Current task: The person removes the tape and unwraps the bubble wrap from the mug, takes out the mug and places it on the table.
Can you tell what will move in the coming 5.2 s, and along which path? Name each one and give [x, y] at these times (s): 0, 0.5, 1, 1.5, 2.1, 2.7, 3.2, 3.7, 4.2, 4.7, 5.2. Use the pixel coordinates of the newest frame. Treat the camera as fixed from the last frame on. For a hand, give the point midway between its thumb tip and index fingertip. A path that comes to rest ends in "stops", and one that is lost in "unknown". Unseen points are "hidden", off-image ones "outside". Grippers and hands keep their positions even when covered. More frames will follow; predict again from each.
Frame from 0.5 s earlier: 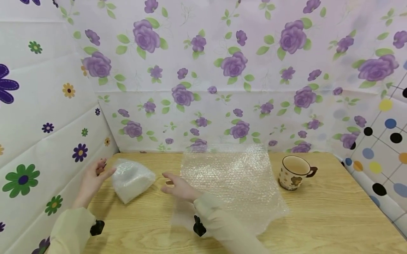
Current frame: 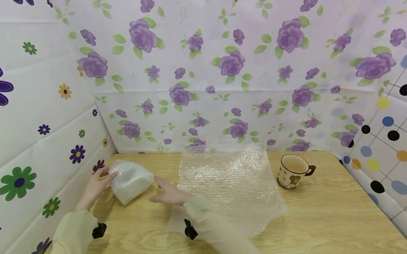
white mug in bubble wrap: [130, 181] [131, 181] [130, 181] [131, 181] [135, 183] [136, 183] [141, 183] stops
left hand: [113, 169] [114, 170] [114, 171] [115, 170] [118, 172] [120, 172] [125, 172] [123, 171] [123, 173] [125, 175] [125, 177]

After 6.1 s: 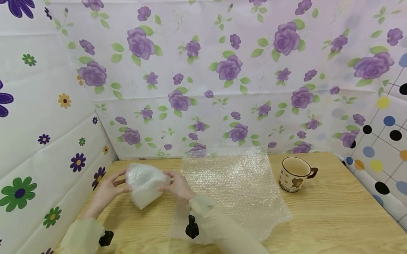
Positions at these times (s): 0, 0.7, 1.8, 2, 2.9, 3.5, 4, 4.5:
white mug in bubble wrap: [146, 184] [157, 180] [179, 174] [184, 173] [203, 171] [215, 175] [222, 179] [225, 183]
left hand: [130, 176] [142, 170] [165, 165] [169, 163] [190, 164] [202, 168] [208, 172] [211, 176]
right hand: [160, 179] [170, 172] [190, 164] [194, 164] [214, 162] [225, 166] [234, 170] [236, 174]

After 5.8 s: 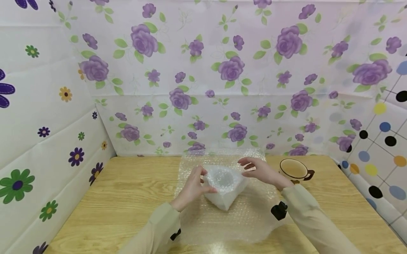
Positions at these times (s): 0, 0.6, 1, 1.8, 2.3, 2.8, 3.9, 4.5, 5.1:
left hand: [210, 181] [210, 180] [209, 179] [206, 183] [208, 185] [209, 185] [210, 190] stops
right hand: [237, 167] [227, 173] stops

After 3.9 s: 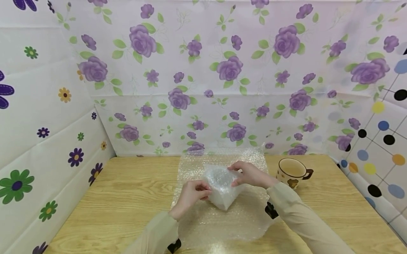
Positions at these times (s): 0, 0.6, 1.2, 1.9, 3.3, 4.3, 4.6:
left hand: [209, 190] [208, 191] [209, 192] [210, 193] [204, 193] [202, 172] [205, 173]

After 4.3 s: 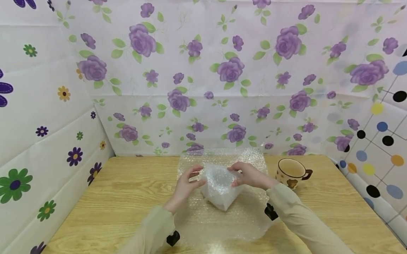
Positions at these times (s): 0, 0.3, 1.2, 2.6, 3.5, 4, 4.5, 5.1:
right hand: [226, 176] [226, 176] [225, 181] [235, 161] [248, 162] [252, 164] [252, 159] [234, 168]

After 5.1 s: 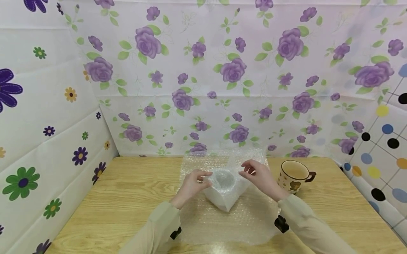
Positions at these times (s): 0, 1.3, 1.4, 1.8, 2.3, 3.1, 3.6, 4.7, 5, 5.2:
left hand: [209, 177] [209, 177] [210, 177] [210, 176] [206, 170] [190, 166] [190, 168] [206, 171] [211, 176] [213, 176]
right hand: [237, 169] [227, 180] stops

